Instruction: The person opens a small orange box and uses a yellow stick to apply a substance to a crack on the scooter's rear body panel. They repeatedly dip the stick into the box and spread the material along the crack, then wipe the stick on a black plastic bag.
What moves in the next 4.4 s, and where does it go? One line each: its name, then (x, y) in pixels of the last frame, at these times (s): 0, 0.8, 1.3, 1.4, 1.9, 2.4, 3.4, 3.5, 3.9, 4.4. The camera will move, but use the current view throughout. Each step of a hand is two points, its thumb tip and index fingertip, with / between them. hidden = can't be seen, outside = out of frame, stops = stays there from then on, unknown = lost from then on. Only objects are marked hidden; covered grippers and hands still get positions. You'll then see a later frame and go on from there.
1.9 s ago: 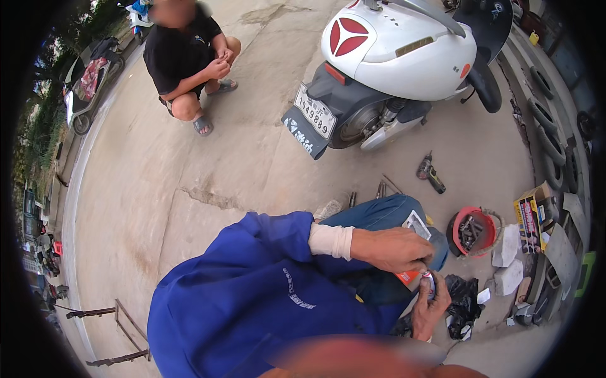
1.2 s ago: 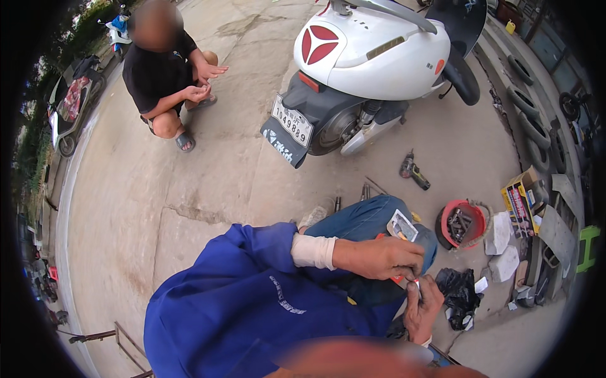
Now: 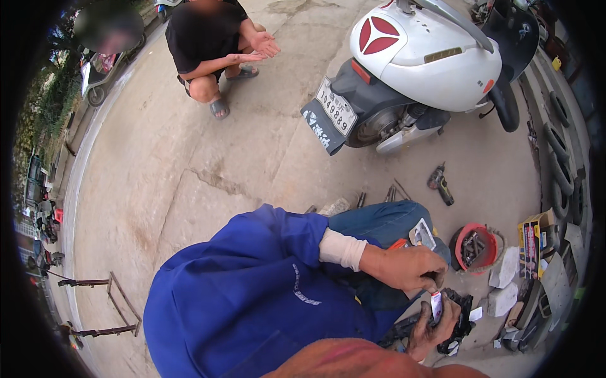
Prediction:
small orange and black box: (398, 246) (398, 246) (398, 246) (398, 246) (399, 264) (400, 264) (402, 264) stops
yellow applicator stick: hidden (430, 249) (430, 249) (430, 249) (430, 249) (430, 249) (429, 245) (430, 244) (460, 259) (449, 277)
small glue tube with red cap: (437, 305) (429, 298) (409, 316) (434, 312) (444, 283) hidden hidden hidden hidden hidden
left hand: (429, 292)/(432, 286) (419, 294)/(430, 285) (391, 304)/(414, 301) (390, 290)/(431, 264) (377, 267)/(415, 244) (380, 269)/(415, 245) (383, 269)/(416, 244) (383, 268)/(417, 244) (385, 270)/(416, 245) (388, 273)/(412, 241)
right hand: (429, 302)/(444, 298) (425, 301)/(435, 296) (408, 314)/(400, 313) (437, 313)/(430, 308) (437, 272)/(443, 267) (420, 249)/(427, 243) (422, 252)/(427, 246) (423, 250)/(428, 243) (452, 266)/(455, 259) (435, 286)/(444, 281)

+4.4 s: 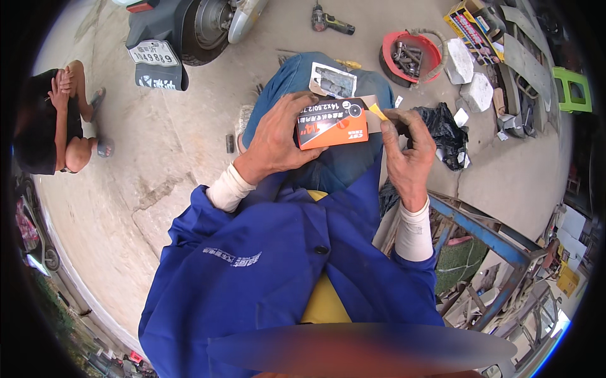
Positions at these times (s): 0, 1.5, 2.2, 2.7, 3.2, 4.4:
small orange and black box: (332, 124) (323, 16) (332, 42) (333, 46) (312, 20) (311, 24)
yellow applicator stick: (379, 112) (406, 113) (497, 49) outside outside (320, 13)
left hand: (321, 146)/(313, 98) (299, 55)/(272, 2) (342, 61)/(325, 23) (339, 78)/(333, 47) (315, 54)/(298, 32) (316, 59)/(310, 32)
right hand: (384, 125)/(389, 112) (402, 116)/(402, 116) (497, 62)/(498, 53) (414, 14)/(417, 11) (357, 11)/(360, 6) (343, 34)/(344, 25)

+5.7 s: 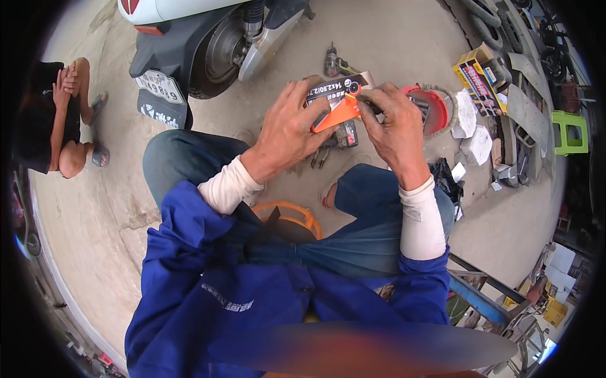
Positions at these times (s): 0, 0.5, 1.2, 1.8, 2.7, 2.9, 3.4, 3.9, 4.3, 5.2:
yellow applicator stick: (350, 96) (350, 99) (354, 101) (346, 105) (346, 112) (351, 109) (348, 111) (347, 108) (352, 106) (352, 107)

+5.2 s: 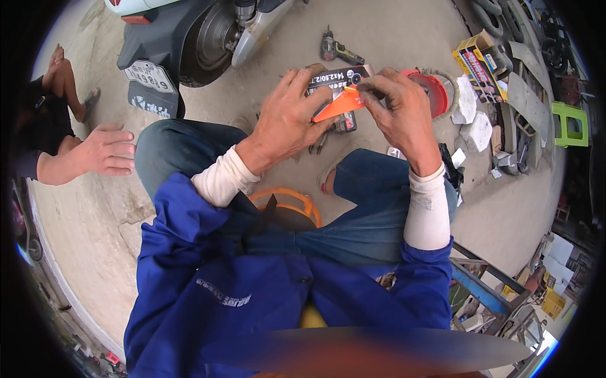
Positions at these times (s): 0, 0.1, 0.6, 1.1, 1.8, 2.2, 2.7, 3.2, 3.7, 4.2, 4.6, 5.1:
small orange and black box: (335, 94) (337, 96) (334, 96) (334, 92) (334, 90) (332, 95) (335, 93) (335, 92) (329, 87) (299, 62) (272, 99) (266, 86)
yellow applicator stick: (351, 89) (348, 93) (347, 91) (350, 86) (348, 83) (345, 90) (350, 87) (350, 83) (342, 72) (317, 46) (296, 63) (288, 78)
left hand: (332, 118)/(326, 99) (332, 119)/(327, 99) (330, 117)/(324, 98) (329, 119)/(322, 101) (329, 117)/(322, 99) (329, 119)/(321, 101) (328, 120)/(322, 101) (327, 117)/(322, 97) (321, 106)/(313, 80) (284, 83)/(278, 51) (266, 111)/(259, 95) (265, 103)/(250, 86)
right hand: (364, 97)/(362, 88) (365, 97)/(363, 87) (361, 94)/(360, 85) (363, 96)/(363, 86) (362, 92)/(361, 81) (360, 93)/(359, 83) (363, 93)/(362, 83) (366, 91)/(363, 80) (361, 79)/(360, 67) (330, 50)/(328, 43) (303, 68)/(302, 64) (293, 82)/(292, 80)

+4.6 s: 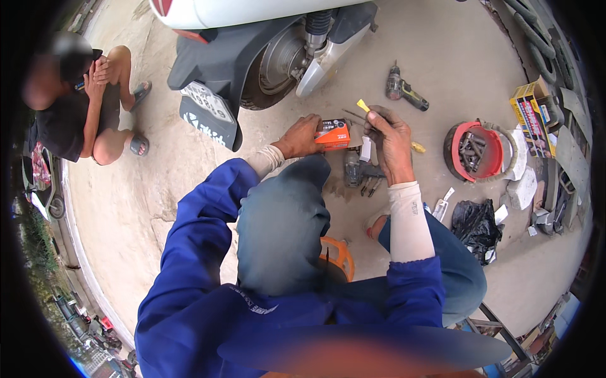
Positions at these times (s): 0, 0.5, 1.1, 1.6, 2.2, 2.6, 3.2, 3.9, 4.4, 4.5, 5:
small orange and black box: (332, 134) (326, 116) (327, 111) stops
yellow applicator stick: (364, 106) (351, 115) (349, 118) (345, 119) (337, 122) (329, 119) (331, 118) (340, 78) (334, 71) (334, 71) (334, 76)
left hand: (324, 146)/(319, 128) (323, 134)/(309, 114) (306, 103)/(270, 76) (304, 100)/(275, 75) (309, 100)/(278, 76) (306, 99)/(299, 98) (305, 99)/(302, 98) (304, 100)/(287, 91) stops
right hand: (372, 113)/(369, 107) (355, 120)/(355, 117) (353, 124)/(353, 121) (350, 124)/(348, 122) (340, 125)/(343, 124) (333, 125)/(337, 126) (335, 123)/(335, 123) (345, 85)/(347, 83) (338, 77)/(341, 76) (338, 79)/(341, 77) (339, 85)/(342, 81)

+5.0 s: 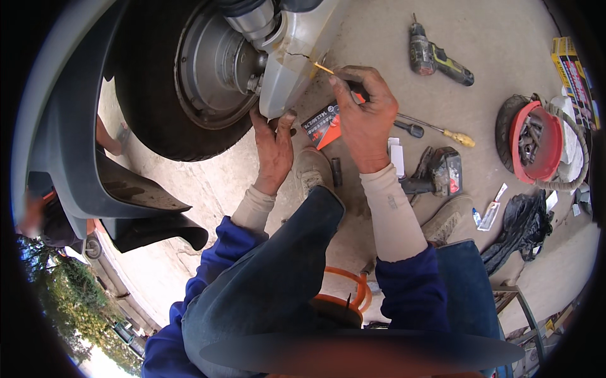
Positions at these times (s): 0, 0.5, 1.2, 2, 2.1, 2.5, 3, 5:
yellow applicator stick: (323, 68) (326, 70) (328, 71) (332, 70) (327, 72) (325, 70) (315, 62) (369, 108)
left hand: (289, 110)/(265, 96) (291, 111)/(262, 96) (285, 108)/(262, 96) (283, 105)/(258, 91) (283, 105)/(258, 91) (284, 104)/(256, 91) (285, 105)/(256, 92) (305, 141)/(275, 120)
right hand: (335, 80)/(339, 73) (338, 82)/(343, 77) (336, 84)/(341, 80) (336, 85)/(340, 84) (333, 87)/(337, 86) (328, 83)/(324, 85) (327, 68)/(320, 66) (371, 120)/(368, 109)

